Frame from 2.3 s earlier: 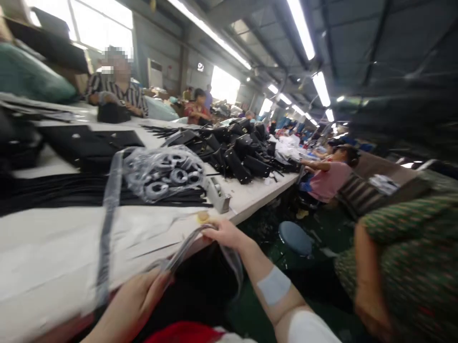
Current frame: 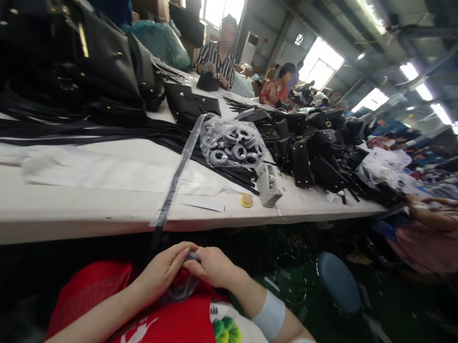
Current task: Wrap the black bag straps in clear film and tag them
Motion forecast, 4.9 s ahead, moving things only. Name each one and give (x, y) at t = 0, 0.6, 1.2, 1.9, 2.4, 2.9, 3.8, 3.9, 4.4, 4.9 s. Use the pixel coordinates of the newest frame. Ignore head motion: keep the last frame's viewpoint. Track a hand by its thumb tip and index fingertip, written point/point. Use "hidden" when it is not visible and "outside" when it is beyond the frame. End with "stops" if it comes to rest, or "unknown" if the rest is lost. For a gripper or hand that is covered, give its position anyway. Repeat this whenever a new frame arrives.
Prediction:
black strap in clear film: (184, 278) (171, 281) (172, 277) (168, 280) (168, 280) (168, 280) (168, 281) (169, 280) (165, 282) (164, 284)
white paper tag strip: (203, 204) (203, 204) (198, 204) (199, 203) (200, 204) (198, 202) (200, 203) (202, 197) (221, 185) (184, 276)
left hand: (189, 250)/(195, 250) (177, 249)/(186, 253) (179, 245)/(188, 248) (176, 247)/(185, 250) (176, 247)/(186, 251) (176, 249)/(186, 251) (176, 249)/(186, 252) (176, 249)/(186, 252) (173, 250)/(180, 257) (173, 251)/(178, 258)
right hand: (183, 268)/(191, 265) (206, 210)/(205, 208) (203, 209)/(202, 208) (204, 206)/(204, 206) (206, 206)/(206, 207) (201, 209)/(204, 207) (203, 204)/(205, 208) (204, 203)/(205, 207) (219, 194)/(214, 195) (179, 273)/(191, 281)

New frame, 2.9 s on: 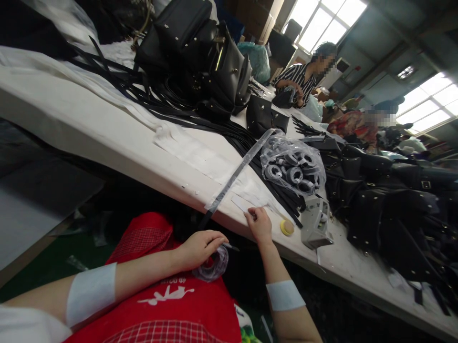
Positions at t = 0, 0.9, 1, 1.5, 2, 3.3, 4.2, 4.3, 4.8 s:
black strap in clear film: (211, 263) (211, 263) (211, 263) (209, 263) (207, 264) (206, 271) (210, 250) (219, 247) (238, 254)
white paper tag strip: (242, 205) (243, 206) (247, 202) (274, 201) (219, 266) (222, 249) (218, 240) (227, 240) (226, 248)
left hand: (225, 240)/(228, 246) (225, 240)/(229, 247) (225, 240)/(229, 246) (223, 240)/(223, 248) (222, 240)/(221, 248) (222, 249)/(213, 260) (222, 254)/(224, 248) (232, 239)/(233, 238) (244, 244)/(239, 245)
right hand: (246, 214)/(249, 213) (250, 210)/(248, 214) (251, 210)/(249, 213) (277, 211)/(268, 208) (223, 263)/(230, 277) (223, 245)/(219, 250) (229, 258)/(220, 244) (234, 259)/(227, 239) (340, 229)/(331, 235)

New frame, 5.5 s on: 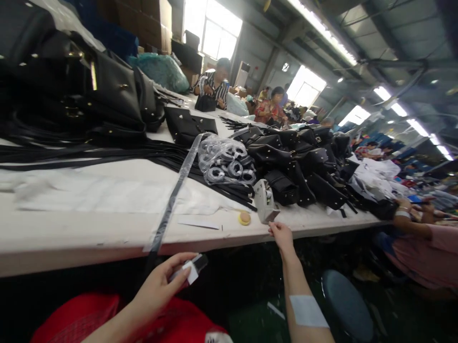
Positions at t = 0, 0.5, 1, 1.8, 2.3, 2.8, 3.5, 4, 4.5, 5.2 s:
black strap in clear film: (190, 270) (176, 266) (177, 261) (181, 266) (174, 251) (222, 163) hidden hidden hidden hidden
black strap in clear film: (173, 197) (173, 197) (173, 197) (173, 197) (173, 197) (170, 185) (166, 199) (236, 234) (261, 280) (165, 260)
white paper tag strip: (191, 272) (177, 264) (176, 264) (181, 269) (171, 254) hidden hidden hidden hidden hidden
left hand: (194, 267)/(197, 259) (181, 264)/(184, 252) (176, 259)/(181, 250) (172, 267)/(183, 256) (167, 260)/(174, 248) (146, 244)/(152, 235) (153, 245)/(163, 259) (142, 301)/(139, 318) (154, 299)/(135, 322) (146, 237)/(167, 221)
right hand: (266, 222)/(266, 228) (183, 268)/(181, 274) (184, 269)/(184, 277) (170, 268)/(175, 278) (169, 265)/(166, 261) (215, 168)/(218, 164) (179, 203)/(179, 208) unknown

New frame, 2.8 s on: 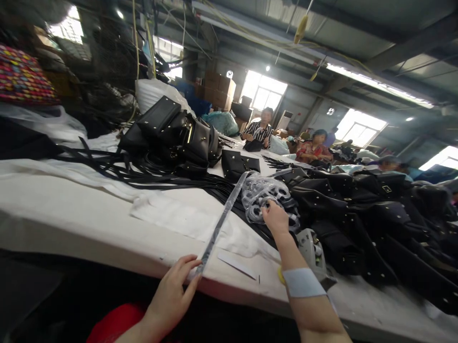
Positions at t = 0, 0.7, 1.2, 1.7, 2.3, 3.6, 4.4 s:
black strap in clear film: (222, 219) (217, 233) (283, 299) outside (210, 302) (231, 291) (224, 263)
left hand: (197, 276)/(201, 267) (204, 280)/(206, 299) outside outside (207, 271)/(222, 258) (224, 261)/(247, 281) (214, 240)/(228, 256)
right hand: (261, 209)/(264, 206) (226, 239)/(223, 243) unknown

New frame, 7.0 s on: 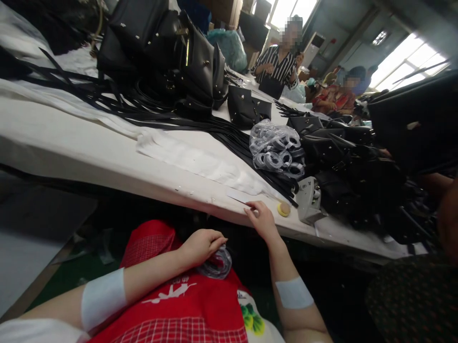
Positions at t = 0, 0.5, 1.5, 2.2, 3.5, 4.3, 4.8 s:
black strap in clear film: (216, 261) (218, 260) (214, 257) (213, 258) (221, 264) (234, 242) (238, 243)
white paper tag strip: (240, 200) (237, 197) (220, 262) (220, 253) (229, 248) (248, 236) (253, 240)
left hand: (227, 239)/(220, 252) (231, 239)/(230, 248) (225, 233)/(224, 244) (227, 238)/(227, 246) (229, 247)/(225, 248) (243, 228)/(242, 231) unknown
right hand: (245, 211)/(243, 207) (248, 202)/(247, 204) (240, 262)/(249, 275) (221, 256)/(230, 263) (232, 244)/(231, 253) (239, 254)/(237, 232) (331, 203)/(324, 208)

